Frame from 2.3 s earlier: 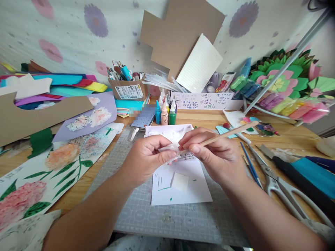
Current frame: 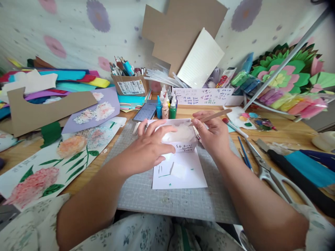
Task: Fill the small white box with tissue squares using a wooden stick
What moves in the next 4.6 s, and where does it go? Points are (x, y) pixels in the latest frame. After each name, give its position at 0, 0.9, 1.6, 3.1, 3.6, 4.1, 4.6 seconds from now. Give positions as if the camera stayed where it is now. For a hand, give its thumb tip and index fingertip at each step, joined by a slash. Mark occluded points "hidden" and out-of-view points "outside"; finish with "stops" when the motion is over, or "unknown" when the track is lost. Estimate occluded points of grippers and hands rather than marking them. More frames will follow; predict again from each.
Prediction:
wooden stick: (210, 117) (212, 120) (217, 120) (216, 125) (211, 125) (217, 116) (213, 122)
white tissue square: hidden (161, 141) (178, 135) (171, 139) (174, 136) (175, 128) (172, 134)
left hand: (162, 153)/(171, 154) (160, 144)/(160, 146) (176, 131)/(175, 133) (173, 136)/(173, 141) (170, 135)/(170, 142) (169, 129)/(167, 119) (174, 132)/(169, 139)
right hand: (193, 120)/(192, 123) (196, 123)/(191, 129) (198, 124)/(197, 127) (192, 132)/(190, 132) (189, 129)/(187, 131) (201, 116)/(197, 119) (198, 124)/(193, 126)

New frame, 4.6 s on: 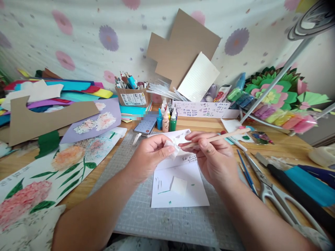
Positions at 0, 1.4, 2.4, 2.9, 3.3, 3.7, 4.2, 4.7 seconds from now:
wooden stick: (215, 139) (221, 130) (217, 145) (217, 144) (217, 144) (217, 145) (217, 145) (213, 143)
white tissue square: (174, 149) (164, 148) (169, 150) (169, 150) (169, 150) (169, 151) (170, 151) hidden
left hand: (176, 147)/(171, 153) (168, 151)/(168, 145) (177, 152)/(172, 160) (177, 152)/(172, 160) (178, 153)/(172, 160) (179, 153)/(172, 162) (180, 154)/(173, 160) (176, 151)/(172, 153)
right hand: (200, 140)/(196, 142) (208, 127)/(205, 131) (197, 148)/(195, 149) (196, 149)/(193, 149) (197, 147)/(194, 149) (196, 149)/(194, 150) (195, 150)/(194, 153) (189, 145)/(186, 148)

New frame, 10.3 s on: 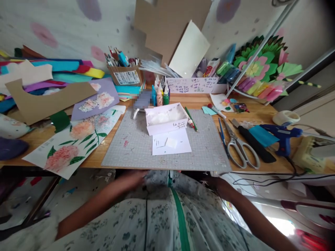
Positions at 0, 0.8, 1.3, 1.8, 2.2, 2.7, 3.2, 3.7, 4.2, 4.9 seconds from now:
wooden stick: hidden hidden hidden (229, 143) (200, 100) (200, 106) (190, 107) (185, 108) (183, 113) (194, 107)
stack of white tissue squares: (172, 143) (172, 143) (172, 143) (172, 143) (172, 143) (175, 143) (161, 119) (163, 116) (171, 127) (171, 127)
white tissue square: hidden hidden hidden hidden hidden hidden hidden hidden (157, 110) (162, 115)
right hand: (202, 180)/(198, 182) (179, 187)/(176, 187) unknown

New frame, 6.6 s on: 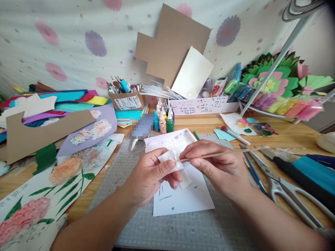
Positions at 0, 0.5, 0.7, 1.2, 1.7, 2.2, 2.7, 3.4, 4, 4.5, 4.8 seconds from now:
wooden stick: (224, 153) (220, 152) (220, 152) (220, 151) (219, 150) (213, 147) (220, 134) (214, 168) (211, 138) (213, 155) (213, 153)
white tissue square: (172, 160) (170, 160) (170, 160) (170, 160) (172, 157) (175, 158) (168, 153) (171, 155) (170, 148) (173, 157) (173, 152)
left hand: (178, 161)/(178, 167) (179, 163)/(178, 166) (179, 162)/(177, 166) (178, 162)/(176, 168) (171, 160)/(160, 159) (176, 160)/(172, 166) (168, 157)/(165, 160) (171, 156)/(169, 161) (164, 151)/(160, 160) (166, 153)/(171, 161) (175, 157)/(168, 160)
right hand: (190, 161)/(184, 162) (190, 162)/(185, 161) (190, 162)/(185, 162) (191, 161)/(186, 161) (190, 160)/(185, 162) (190, 157)/(188, 156) (198, 139)/(198, 138) (181, 170)/(174, 169) (193, 140)/(190, 142) (185, 158)/(180, 158) (186, 159)/(183, 159)

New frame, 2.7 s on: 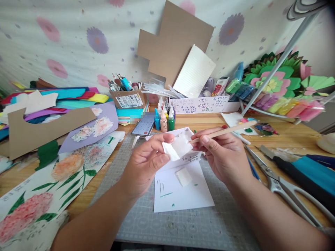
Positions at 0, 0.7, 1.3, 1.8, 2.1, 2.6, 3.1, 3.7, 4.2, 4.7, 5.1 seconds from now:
wooden stick: (222, 132) (216, 165) (213, 137) (215, 153) (216, 151) (219, 147) (220, 149) (221, 147) (222, 148) (225, 168) (221, 183)
white tissue square: (171, 151) (173, 153) (172, 146) (175, 155) (175, 150) (176, 160) (175, 160) (175, 159) (168, 156) (172, 166) (171, 168)
left hand: (171, 154)/(167, 157) (172, 154)/(171, 159) (166, 148)/(162, 158) (168, 150)/(172, 159) (176, 154)/(170, 157) (178, 159)/(174, 161) (177, 160)/(174, 161) (177, 159)/(174, 160) (175, 155)/(168, 155) (173, 152)/(175, 164) (173, 157)/(173, 163)
right hand: (201, 137)/(200, 137) (183, 167)/(177, 166) (194, 139)/(192, 140) (187, 156)/(182, 156) (188, 157)/(185, 156) (195, 155)/(193, 154) (189, 158)/(186, 158) (189, 156)/(184, 158) (190, 155)/(185, 157) (186, 165)/(178, 164) (184, 170)/(174, 168)

